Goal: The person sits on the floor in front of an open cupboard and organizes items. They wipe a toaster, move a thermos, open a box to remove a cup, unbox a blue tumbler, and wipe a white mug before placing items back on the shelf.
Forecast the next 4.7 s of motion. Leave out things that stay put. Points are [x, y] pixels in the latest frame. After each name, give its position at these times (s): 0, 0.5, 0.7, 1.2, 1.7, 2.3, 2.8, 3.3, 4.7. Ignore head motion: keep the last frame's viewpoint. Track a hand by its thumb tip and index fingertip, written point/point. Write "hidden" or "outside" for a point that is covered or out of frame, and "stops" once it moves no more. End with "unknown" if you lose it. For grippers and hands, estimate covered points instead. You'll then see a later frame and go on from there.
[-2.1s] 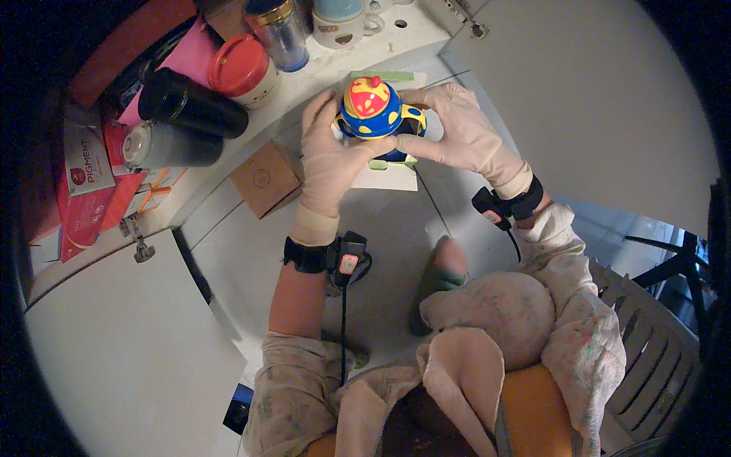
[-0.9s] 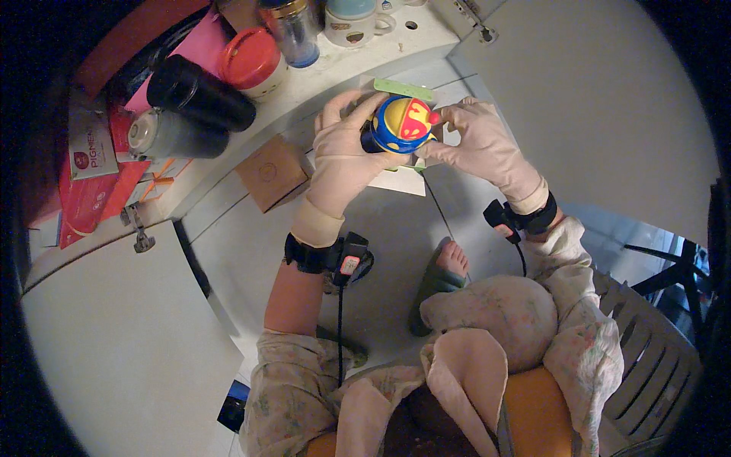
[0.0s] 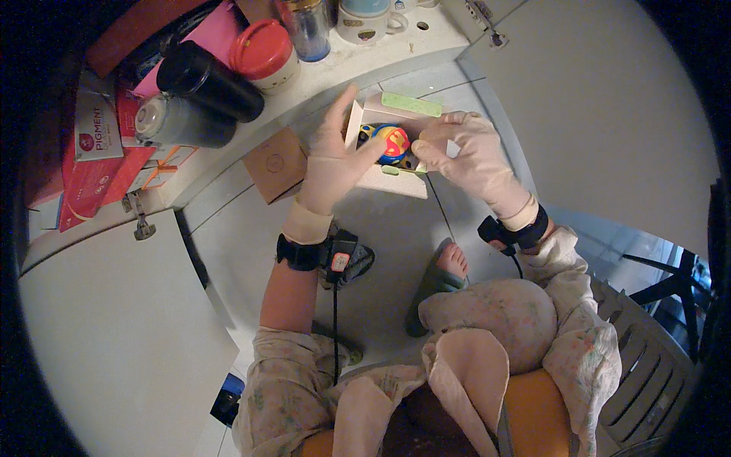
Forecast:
blue tumbler with red and yellow lid: [388, 145] [392, 158] [389, 166] [391, 161] [394, 154] hidden hidden hidden hidden
green windowed carton: [396, 143] [395, 155] [389, 159] [384, 154] [396, 151] [384, 147] [383, 147] [384, 141] [383, 135]
left hand: [379, 134]/[362, 90] [361, 155]/[372, 143] [363, 155]/[367, 128] [344, 158]/[348, 123] [364, 157]/[359, 129] [350, 131]/[359, 117] [384, 179]/[352, 155] [394, 173]/[382, 162] [381, 156]/[371, 147]
right hand: [425, 149]/[431, 145] [413, 156]/[447, 95] [410, 184]/[406, 128] [409, 183]/[394, 149] [440, 125]/[413, 111] [408, 176]/[388, 148] [401, 176]/[386, 137] [397, 169]/[381, 130] [391, 177]/[379, 130]

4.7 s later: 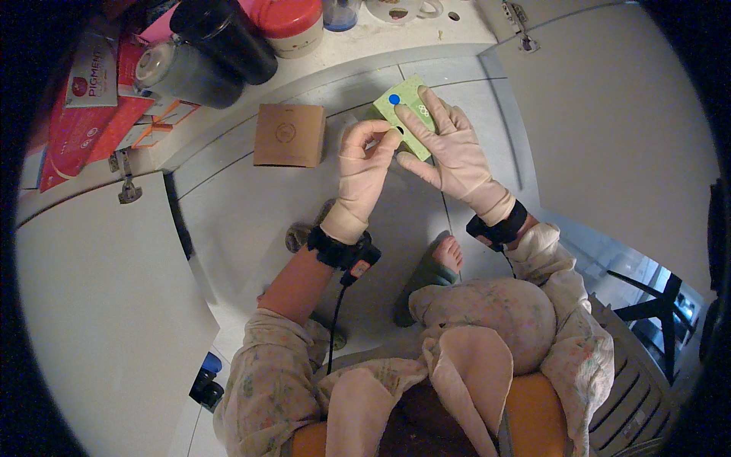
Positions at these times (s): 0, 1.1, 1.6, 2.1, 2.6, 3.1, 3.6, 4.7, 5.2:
blue tumbler with red and yellow lid: hidden hidden hidden hidden hidden hidden hidden [71, 216] [166, 161]
green windowed carton: [405, 117] [407, 118] [407, 115] [406, 116] [409, 118] [424, 135] [437, 126] hidden [80, 138]
left hand: [396, 138]/[387, 127] [391, 135]/[380, 127] [382, 132]/[358, 118] [395, 145]/[407, 134] [392, 138]/[388, 95] [387, 150]/[394, 90] [414, 149]/[413, 85] unknown
right hand: [405, 160]/[401, 111] [401, 159]/[396, 111] [400, 155]/[400, 105] [404, 157]/[400, 109] [406, 149]/[418, 88] [425, 181]/[448, 96] [436, 173]/[454, 87] unknown

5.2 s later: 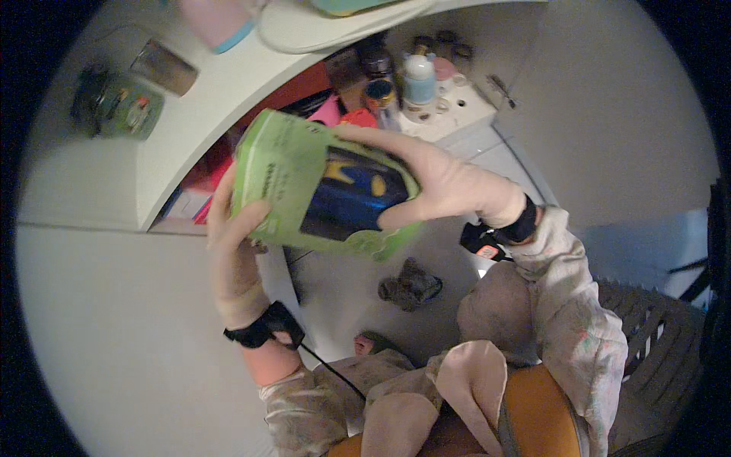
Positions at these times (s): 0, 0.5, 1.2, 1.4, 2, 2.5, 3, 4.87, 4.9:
blue tumbler with red and yellow lid: [352, 197] [335, 188] [334, 206] [337, 209] [339, 208] [338, 209] [309, 231] [361, 263] [360, 262]
green windowed carton: [320, 186] [340, 164] [310, 183] [300, 188] [307, 189] [311, 191] [286, 222] [340, 246] [340, 244]
small brown cardboard box: [376, 211] [376, 211] [376, 211] [376, 211] [376, 211] [376, 211] [376, 211] [390, 197] [389, 196]
left hand: [257, 206]/[246, 161] [258, 206]/[280, 174] [279, 213]/[290, 181] [297, 212]/[292, 182] [300, 211]/[284, 183] [294, 208]/[282, 182] [268, 240]/[248, 216] [352, 262]/[319, 244] [352, 261]/[318, 244]
right hand: [389, 223]/[342, 129] [362, 222]/[333, 129] [346, 208]/[346, 123] [352, 207]/[351, 130] [349, 218]/[357, 135] [345, 230]/[360, 140] [405, 144]/[412, 85] [403, 215]/[395, 174] [401, 215]/[394, 175]

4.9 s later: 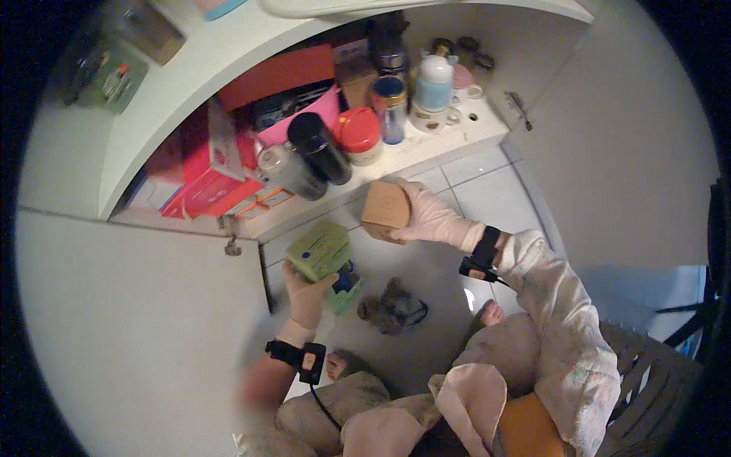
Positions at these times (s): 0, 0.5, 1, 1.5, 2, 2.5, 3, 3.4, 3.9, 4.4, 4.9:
blue tumbler with red and yellow lid: [344, 278] [362, 264] hidden hidden hidden hidden hidden hidden hidden hidden hidden
green windowed carton: [326, 260] [350, 241] [360, 223] [357, 227] [364, 232] stops
small brown cardboard box: [386, 210] [402, 202] [409, 204] [398, 219] stops
white and light-blue bottle with yellow strap: [434, 82] [434, 82] [434, 82] [434, 82] [434, 82] [435, 78] [480, 176] [460, 217] [457, 224] [456, 232] [446, 255]
left hand: [336, 276]/[300, 252] [352, 272]/[315, 238] [358, 260]/[326, 222] [346, 267]/[323, 220] [304, 265]/[279, 226] [301, 256]/[266, 211] [306, 254]/[272, 209] [322, 252]/[299, 204] [324, 253]/[302, 205] [326, 254]/[305, 206] [330, 253]/[308, 205]
right hand: [397, 233]/[394, 187] [409, 226]/[402, 180] [421, 230]/[413, 175] [415, 242]/[400, 189] [425, 173]/[434, 129] [415, 92]/[448, 66] [462, 194]/[482, 162] [447, 237]/[456, 204] [442, 249]/[450, 212] [441, 255]/[443, 222] [435, 276]/[431, 241]

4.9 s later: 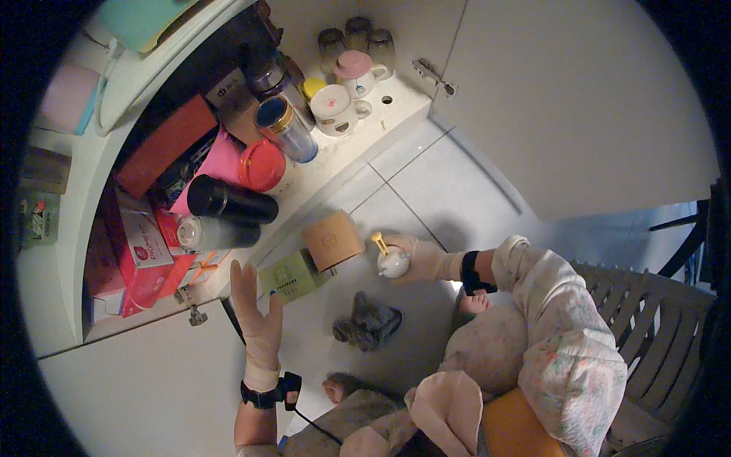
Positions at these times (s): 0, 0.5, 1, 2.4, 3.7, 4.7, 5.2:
white mug with pastry pictures: [333, 110] [333, 110] [333, 110] [289, 237] [248, 296] [260, 327] [274, 342]
grey cleaning rag: [367, 322] [367, 322] [367, 322] [367, 322] [350, 298] [372, 288] [353, 236]
left hand: [275, 299]/[234, 263] [276, 299]/[239, 263] [282, 302]/[246, 265] [325, 300]/[259, 248] [213, 308]/[231, 266] [299, 330]/[244, 266] [337, 351]/[262, 278]
right hand: [395, 281]/[379, 247] [401, 184]/[395, 159] [356, 107]/[360, 105] [362, 208]/[359, 217] [379, 319]/[361, 295] [359, 289]/[333, 268] [345, 260]/[321, 249]

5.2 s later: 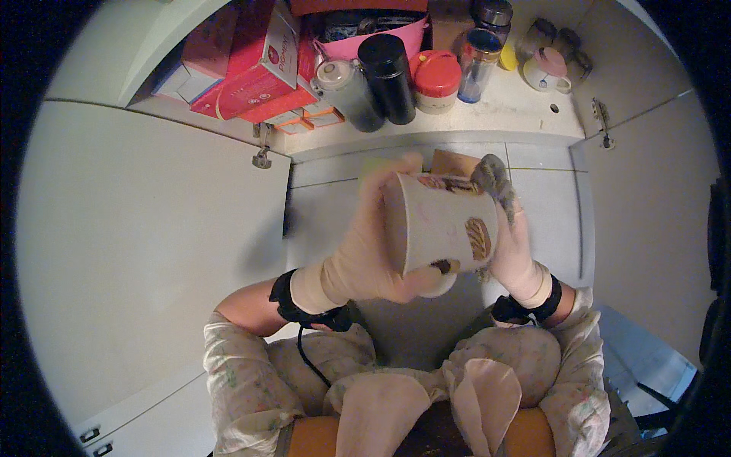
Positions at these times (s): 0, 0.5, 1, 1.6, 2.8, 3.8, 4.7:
white mug with pastry pictures: [443, 223] [412, 208] [406, 207] [367, 167] [391, 203] [407, 203] [429, 248]
grey cleaning rag: [493, 189] [488, 224] [457, 233] [510, 166] [458, 258] [484, 253] [500, 185]
left hand: [434, 275]/[411, 158] [401, 237]/[393, 147] [382, 210]/[396, 164] [294, 142]/[365, 128] [349, 205]/[381, 139] [395, 246]/[381, 140] [430, 266]/[448, 233]
right hand: [479, 202]/[466, 177] [483, 229]/[470, 199] [450, 262]/[436, 235] [509, 178]/[515, 147] [434, 272]/[429, 247] [468, 253]/[466, 236] [499, 199]/[506, 181]

